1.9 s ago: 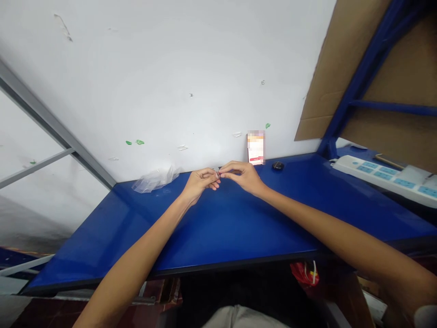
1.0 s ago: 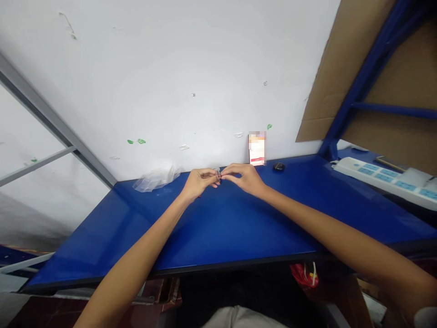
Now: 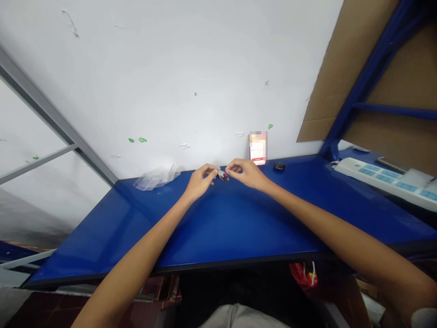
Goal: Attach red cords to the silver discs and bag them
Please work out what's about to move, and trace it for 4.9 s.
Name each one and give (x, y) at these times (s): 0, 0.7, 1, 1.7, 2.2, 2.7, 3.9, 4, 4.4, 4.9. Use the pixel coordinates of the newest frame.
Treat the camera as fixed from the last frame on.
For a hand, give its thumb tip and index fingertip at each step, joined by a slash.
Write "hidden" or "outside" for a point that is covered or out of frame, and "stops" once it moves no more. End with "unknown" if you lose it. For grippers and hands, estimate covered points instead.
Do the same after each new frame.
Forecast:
silver disc with red cord: (223, 175) (246, 169) (246, 169) (247, 174) (243, 175) (243, 175) hidden hidden hidden hidden
silver disc: hidden hidden hidden hidden hidden hidden (213, 171) (214, 169) (226, 185) (223, 182)
red cord: hidden hidden hidden hidden hidden (196, 188) (201, 173) (201, 171) (206, 173) (214, 175)
left hand: (218, 171)/(219, 172) (216, 175)/(218, 172) (214, 172)/(214, 170) (209, 172)/(211, 169) (196, 181)/(200, 182) (196, 195)/(202, 194) (201, 173)/(206, 172) (200, 170)/(204, 170) (209, 165)/(211, 171) (216, 172)/(216, 173)
right hand: (227, 172)/(226, 173) (242, 167)/(241, 166) (246, 166)/(243, 163) (248, 170)/(240, 167) (242, 169)/(238, 168) (237, 174)/(233, 174) (217, 170)/(215, 170) (217, 167)/(215, 168) (228, 183)/(228, 186) (226, 182)/(226, 184)

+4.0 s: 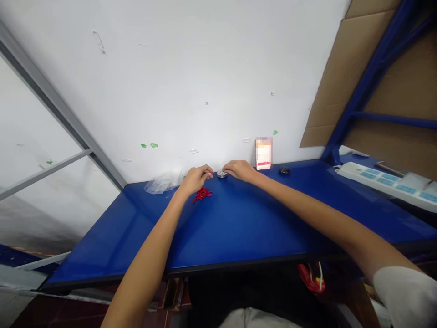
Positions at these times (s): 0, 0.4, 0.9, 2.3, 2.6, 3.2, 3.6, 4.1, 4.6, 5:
silver disc: (222, 173) (236, 187) (233, 185) (238, 186) (237, 185) stops
red cord: (211, 175) (216, 176) (224, 178) (233, 184) (234, 184) (233, 184) (232, 184) (232, 184) (236, 182) (239, 182)
left hand: (211, 174)/(214, 174) (220, 169)/(221, 174) (226, 175)/(226, 176) (235, 185)/(237, 183) (236, 186)/(238, 185) (234, 185)/(234, 183) (231, 185)/(233, 184) (230, 186)/(232, 186) (237, 182)/(236, 183) (238, 182)/(235, 183)
right hand: (225, 171)/(223, 172) (238, 186)/(238, 188) (237, 184)/(236, 186) (236, 182)/(238, 182) (235, 182)/(237, 183) (235, 183)/(238, 183) (235, 184)/(237, 183) (236, 186)/(235, 184) (237, 184)/(235, 182) (240, 181)/(237, 182)

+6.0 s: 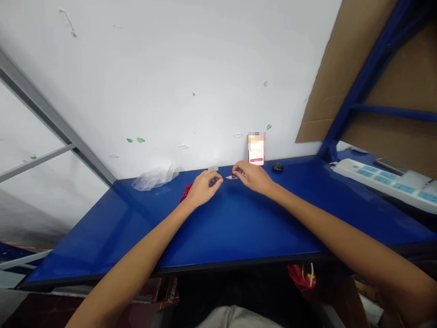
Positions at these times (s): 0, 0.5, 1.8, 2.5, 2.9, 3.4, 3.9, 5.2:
silver disc: hidden hidden hidden (212, 169) (215, 166) (226, 166) (225, 173) (220, 176)
red cord: hidden hidden hidden (194, 188) (192, 188) (190, 185) (198, 169) (220, 175)
left hand: (222, 181)/(223, 182) (216, 181)/(218, 182) (186, 186)/(194, 185) (192, 188)/(194, 188) (192, 189)/(193, 190) (191, 185)/(191, 185) (200, 171)/(197, 168) (221, 176)/(220, 176)
right hand: (235, 173)/(233, 174) (239, 170)/(239, 171) (238, 186)/(233, 181) (217, 173)/(216, 175) (221, 166)/(218, 166) (231, 168)/(229, 165) (224, 173)/(232, 171) (223, 178)/(221, 173)

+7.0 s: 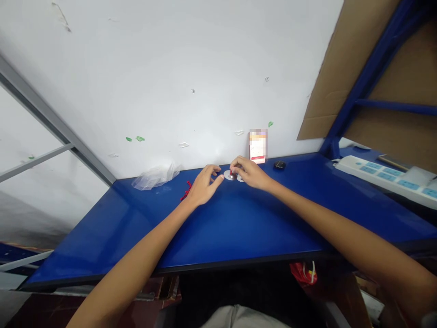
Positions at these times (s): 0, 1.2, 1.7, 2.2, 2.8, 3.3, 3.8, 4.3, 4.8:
silver disc: (229, 175) (241, 178) hidden hidden hidden hidden hidden hidden hidden
red cord: (232, 173) (244, 176) hidden hidden hidden hidden hidden hidden hidden
silver disc: hidden hidden hidden (213, 167) (220, 175) (221, 175) (219, 173) (218, 174) (218, 177)
red cord: hidden hidden (186, 181) (187, 172) (208, 170) (216, 173) (216, 173) (218, 172) (219, 177)
left hand: (222, 176)/(223, 171) (195, 169)/(195, 172) (183, 186)/(190, 184) (186, 176)/(188, 175) (211, 170)/(209, 170) (218, 177)/(218, 176) (219, 177)/(218, 172) (220, 176)/(216, 173) (221, 180)/(217, 178)
right hand: (232, 168)/(232, 170) (243, 171)/(239, 172) (233, 168)/(227, 168) (217, 168)/(219, 170) (226, 180)/(219, 174) (223, 179)/(218, 173) (221, 179)/(217, 168) (219, 179)/(217, 171) (219, 179)/(217, 178)

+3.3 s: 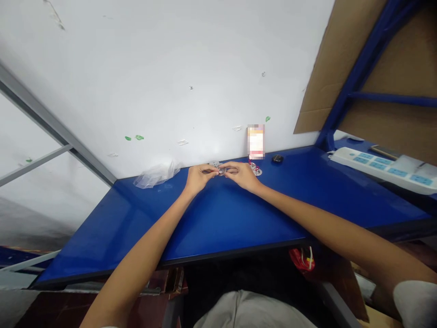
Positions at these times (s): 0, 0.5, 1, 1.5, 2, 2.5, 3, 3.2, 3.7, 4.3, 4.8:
silver disc: (221, 170) (220, 169) (219, 169) (219, 173) (218, 172) (223, 174) (223, 175) (222, 174) (221, 173) (239, 163) (247, 164)
red cord: (216, 169) (217, 169) (218, 168) (220, 173) (220, 172) (224, 173) (224, 175) (223, 174) (225, 170) (242, 161) (247, 161)
right hand: (224, 174)/(218, 169) (222, 175)/(217, 164) (220, 174)/(217, 167) (220, 174)/(218, 173) (226, 174)/(221, 174) (229, 172)/(227, 173) (227, 172)/(228, 173) (227, 171)/(227, 172) (226, 176)/(222, 171) (241, 159)/(239, 163) (245, 160)/(245, 162)

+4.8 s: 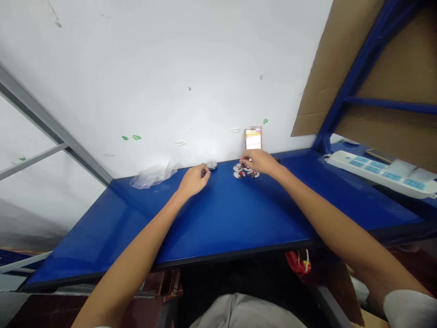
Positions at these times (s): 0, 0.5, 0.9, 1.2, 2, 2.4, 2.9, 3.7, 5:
silver disc: hidden hidden hidden (211, 164) (218, 171) (221, 172) (221, 171) (218, 170) (217, 172)
red cord: hidden hidden (191, 183) (190, 184) (209, 170) (219, 172) stops
left hand: (209, 173)/(208, 175) (196, 170)/(196, 173) (187, 184)/(196, 182) (189, 185)/(192, 185) (212, 171)/(211, 170) (218, 173)/(219, 172) (219, 175)/(220, 174) (220, 171)/(213, 170) (220, 174)/(214, 170)
right hand: (242, 161)/(242, 163) (243, 159)/(243, 162) (229, 171)/(227, 173) (217, 169)/(211, 165) (226, 173)/(219, 171) (225, 174)/(219, 173) (222, 175)/(219, 168) stops

